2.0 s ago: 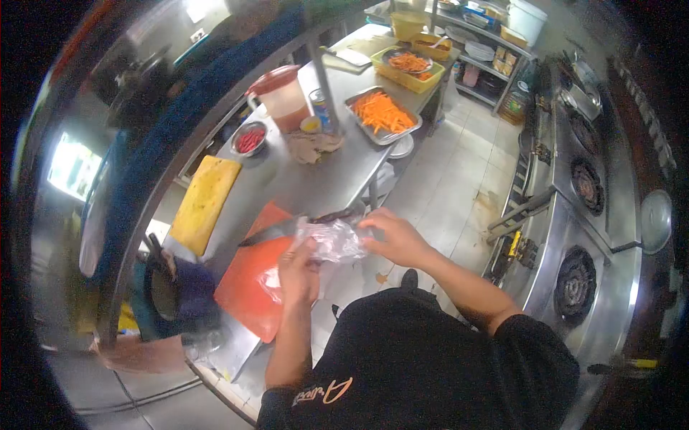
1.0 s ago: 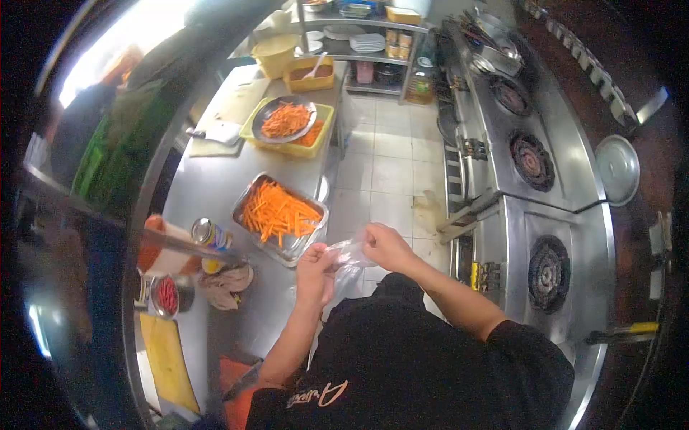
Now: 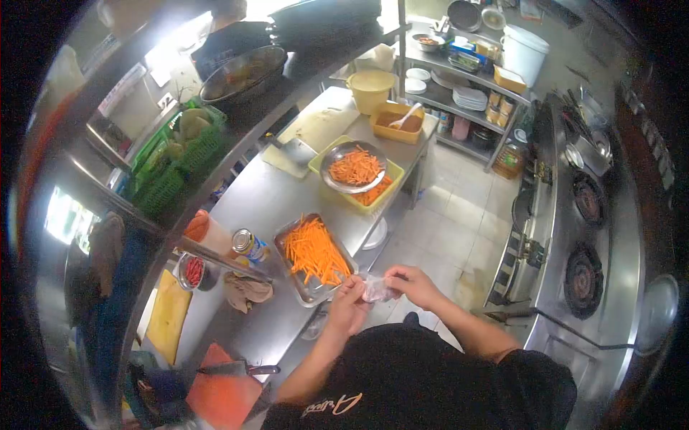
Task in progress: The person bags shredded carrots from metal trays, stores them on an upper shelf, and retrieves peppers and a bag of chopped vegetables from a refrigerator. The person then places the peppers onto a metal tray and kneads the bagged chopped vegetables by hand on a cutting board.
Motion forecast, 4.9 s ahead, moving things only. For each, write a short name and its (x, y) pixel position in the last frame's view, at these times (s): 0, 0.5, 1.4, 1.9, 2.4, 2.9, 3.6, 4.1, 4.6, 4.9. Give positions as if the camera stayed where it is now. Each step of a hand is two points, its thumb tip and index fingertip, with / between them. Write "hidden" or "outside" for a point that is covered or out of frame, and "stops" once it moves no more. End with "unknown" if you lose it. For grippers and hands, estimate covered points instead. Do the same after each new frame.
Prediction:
clear plastic bag: (376, 288) (364, 302) (361, 273) (387, 295) (386, 297) (271, 264) (337, 215) (320, 231) (320, 226) (331, 224)
rectangular metal tray: (314, 259) (314, 259) (314, 259) (314, 259) (314, 259) (319, 264) (359, 285) (352, 275) (349, 270) (357, 270)
left hand: (363, 282)/(362, 284) (344, 280)/(343, 282) (323, 269)/(314, 264) (368, 289)/(362, 272) (357, 313)/(359, 313) (235, 266)/(244, 261) (319, 208)/(322, 204) (297, 256)/(296, 244) (284, 254)/(285, 249) (287, 251)/(289, 249)
right hand: (385, 282)/(385, 284) (389, 270)/(394, 274) (424, 256)/(425, 256) (389, 275)/(388, 271) (404, 269)/(401, 264) (343, 274)/(346, 263) (415, 278)/(409, 268) (400, 276)/(394, 266) (397, 282)/(391, 268) (403, 288)/(398, 274)

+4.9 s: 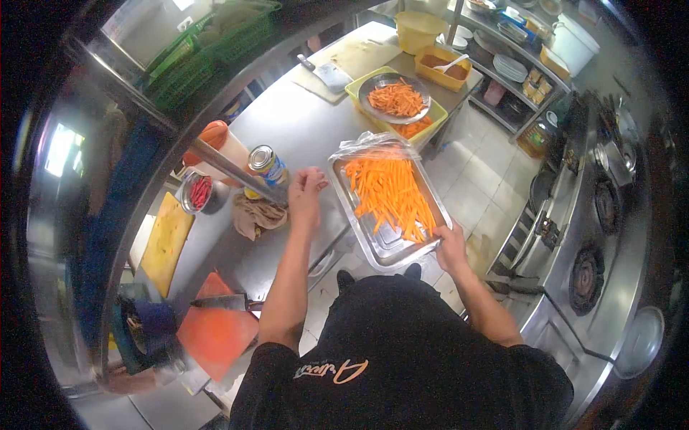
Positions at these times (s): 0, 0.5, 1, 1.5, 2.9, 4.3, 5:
clear plastic bag: (371, 148) (383, 173) (368, 191) (333, 179) (318, 194) (324, 173) (324, 167)
rectangular metal tray: (390, 204) (398, 202) (377, 223) (351, 199) (350, 210) (366, 198) (389, 202)
left hand: (317, 171)/(319, 169) (356, 230)/(355, 223) (340, 251)/(334, 224) (310, 233)/(306, 211) (303, 235)/(301, 214) (304, 207)/(301, 203) (292, 188)/(293, 182)
right hand: (436, 232)/(431, 216) (440, 233)/(436, 221) (415, 195)/(411, 180) (382, 172)/(374, 155) (375, 173)/(365, 173) (388, 156)/(381, 152) (435, 153)/(406, 138)

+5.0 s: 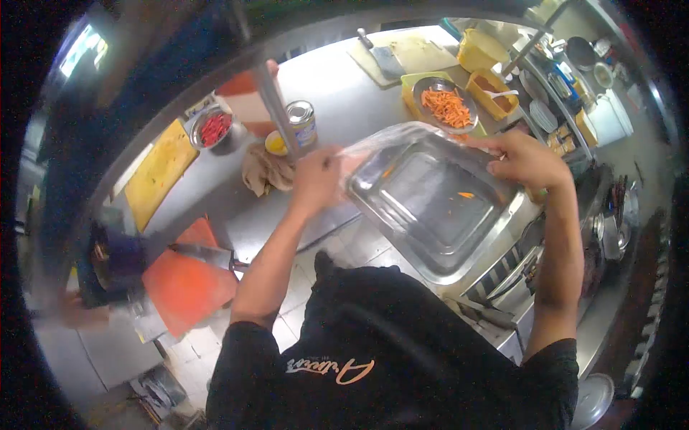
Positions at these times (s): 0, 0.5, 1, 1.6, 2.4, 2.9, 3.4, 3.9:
clear plastic bag: (377, 145) (340, 149) (400, 231) (475, 201) (577, 174) (545, 135) (512, 91) (538, 107)
rectangular metal tray: (433, 202) (423, 208) (364, 144) stops
left hand: (336, 155)/(337, 149) (281, 105)/(289, 97) (411, 167)/(423, 165) (457, 262)/(461, 229) (528, 188)/(532, 176) (558, 114)/(555, 115) (511, 94)/(509, 87) (541, 124)/(535, 108)
right hand: (500, 175)/(475, 150) (467, 215)/(462, 194) (355, 229)/(360, 190) (464, 227)/(447, 207) (579, 176)/(603, 149) (551, 111)/(548, 104) (520, 83)/(513, 84) (544, 110)/(533, 99)

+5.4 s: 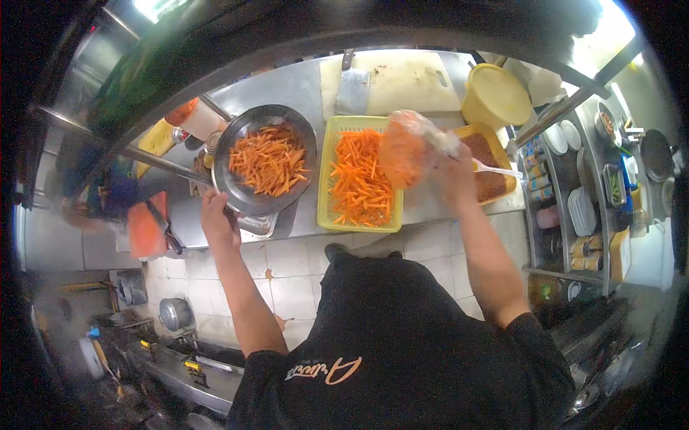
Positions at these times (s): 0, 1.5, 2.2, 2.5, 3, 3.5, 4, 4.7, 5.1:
clear plastic bag: (409, 148) hidden (387, 150) (355, 122) (293, 124) stops
round metal plate of carrot sticks: (265, 159) (362, 159) (442, 194) (403, 188) (373, 164) (382, 193) (414, 256) (468, 220) (374, 197)
yellow basket of shredded carrots: (362, 175) (362, 175) (362, 175) (362, 175) (363, 184) (376, 222) (393, 316) (436, 327) (361, 242)
left hand: (224, 193)/(220, 189) (325, 200)/(310, 187) (384, 151)/(377, 136) (334, 99)/(331, 102) (331, 198)/(321, 192) (332, 241)/(322, 237) (330, 360)/(292, 339) (339, 364)/(303, 371) (314, 296)/(296, 282)
right hand: (427, 150)/(426, 137) (397, 173)/(404, 160) (479, 219)/(485, 209) (447, 204)/(452, 191) (406, 171)/(404, 180) (421, 216)/(424, 192) (485, 317)/(505, 258) (574, 306)/(585, 225) (447, 197)/(436, 178)

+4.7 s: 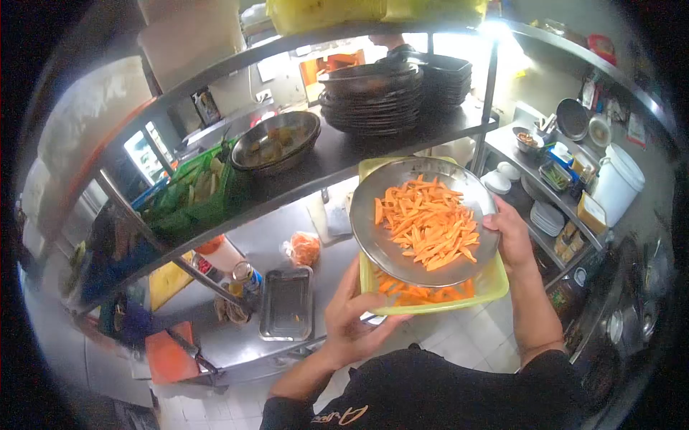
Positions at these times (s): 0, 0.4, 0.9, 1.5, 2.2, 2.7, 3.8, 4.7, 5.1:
round metal plate of carrot sticks: (424, 221) (381, 262) (378, 266) (271, 142) stops
yellow basket of shredded carrots: (431, 253) (384, 280) (366, 302) (346, 307) (136, 19) outside outside hidden hidden
left hand: (402, 311)/(386, 293) (367, 323)/(354, 313) (363, 336)/(355, 327) (333, 362)/(323, 356) unknown
right hand: (487, 217)/(472, 192) (420, 239)/(410, 234) (415, 251)/(408, 244) (302, 133)/(298, 137) outside outside outside (268, 80)/(259, 20) (261, 343)/(248, 325)

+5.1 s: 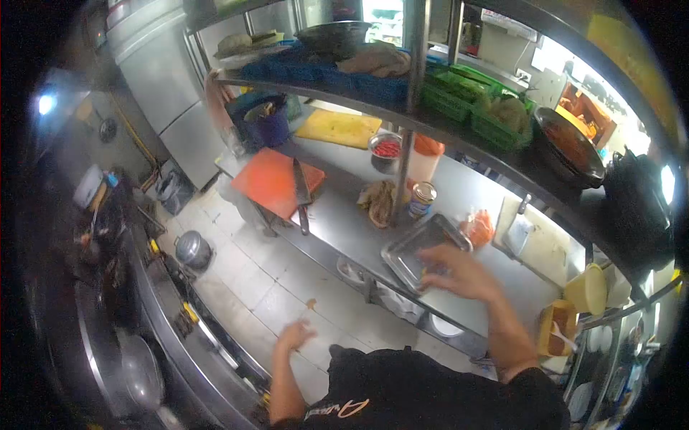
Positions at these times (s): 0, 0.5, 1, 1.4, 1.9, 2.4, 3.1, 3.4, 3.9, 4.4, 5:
roll of plastic bags: (253, 57) (253, 57) (253, 57) (228, 36) (225, 31) (220, 48) hidden hidden hidden hidden hidden
steel bowl of yellow vegetable chunks: (334, 39) (334, 39) (334, 39) (334, 39) (324, 32) (331, 34) (271, 118) (308, 139) (291, 142) hidden hidden
left hand: (313, 330)/(303, 322) (258, 246)/(252, 236) (222, 94)/(210, 75) (209, 48)/(207, 40) (207, 39)/(204, 35) (214, 50)/(212, 40) (256, 159)/(267, 150) (246, 197)/(257, 181) (232, 190)/(236, 170) (175, 188)/(176, 185) (175, 206)/(175, 208)
right hand: (427, 284)/(426, 255) (317, 204)/(321, 188) (263, 77)/(263, 57) (274, 64)/(278, 48) (293, 35)/(298, 20) (312, 38)/(318, 32) (233, 116)/(249, 112) (310, 166)/(314, 163) (274, 154)/(282, 146) (185, 171)/(187, 169) (195, 141)/(198, 140)

